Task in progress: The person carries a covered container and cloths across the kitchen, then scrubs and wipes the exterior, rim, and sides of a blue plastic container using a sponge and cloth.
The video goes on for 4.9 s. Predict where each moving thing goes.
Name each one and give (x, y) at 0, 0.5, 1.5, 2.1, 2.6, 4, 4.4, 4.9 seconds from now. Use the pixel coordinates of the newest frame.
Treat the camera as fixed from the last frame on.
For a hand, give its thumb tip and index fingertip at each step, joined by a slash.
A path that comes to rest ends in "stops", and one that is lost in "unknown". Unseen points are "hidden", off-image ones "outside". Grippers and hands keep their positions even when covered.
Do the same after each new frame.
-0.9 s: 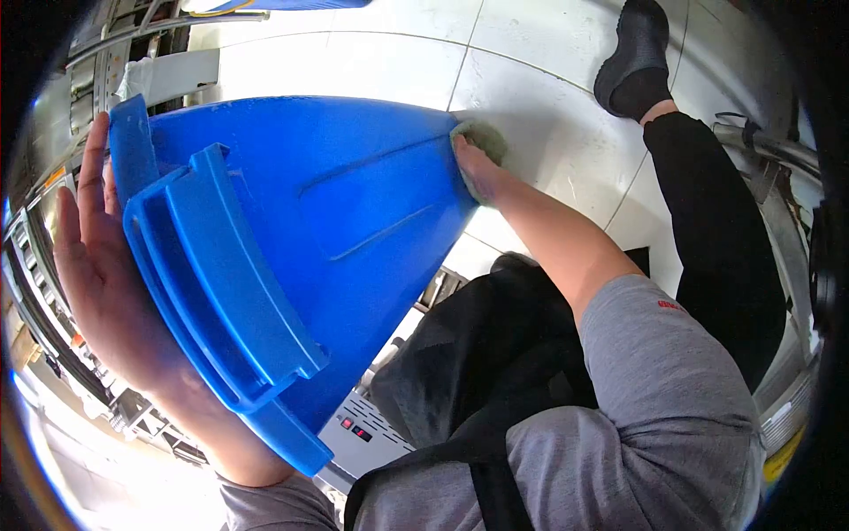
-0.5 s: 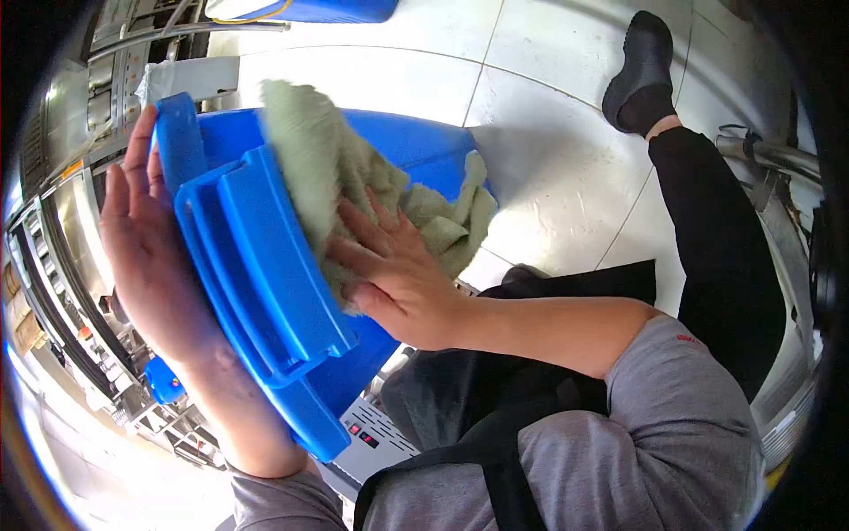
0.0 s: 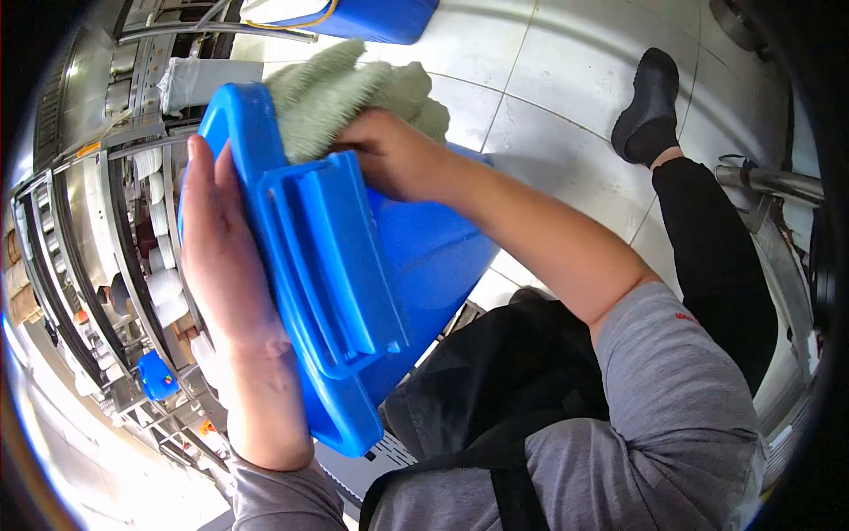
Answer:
blue plastic bin: (338, 252) (276, 307) (283, 404) (271, 396) (241, 423) (391, 254) (370, 230) (377, 224)
light green cloth: (352, 104) (386, 133) (507, 374) (383, 288) (458, 390) (507, 187) (465, 253) (396, 372)
left hand: (219, 167)/(229, 132) (139, 293)/(305, 146) (329, 444)/(224, 392) (281, 432)/(262, 387) (326, 459)/(292, 404) (330, 145)/(325, 139) (281, 61)/(279, 74) (295, 59)/(299, 79)
right hand: (330, 171)/(314, 160) (347, 198)/(326, 139) (504, 349)/(482, 297) (370, 305)/(368, 263) (329, 286)/(327, 243) (495, 193)/(500, 184) (467, 224)/(428, 216) (363, 351)/(343, 353)

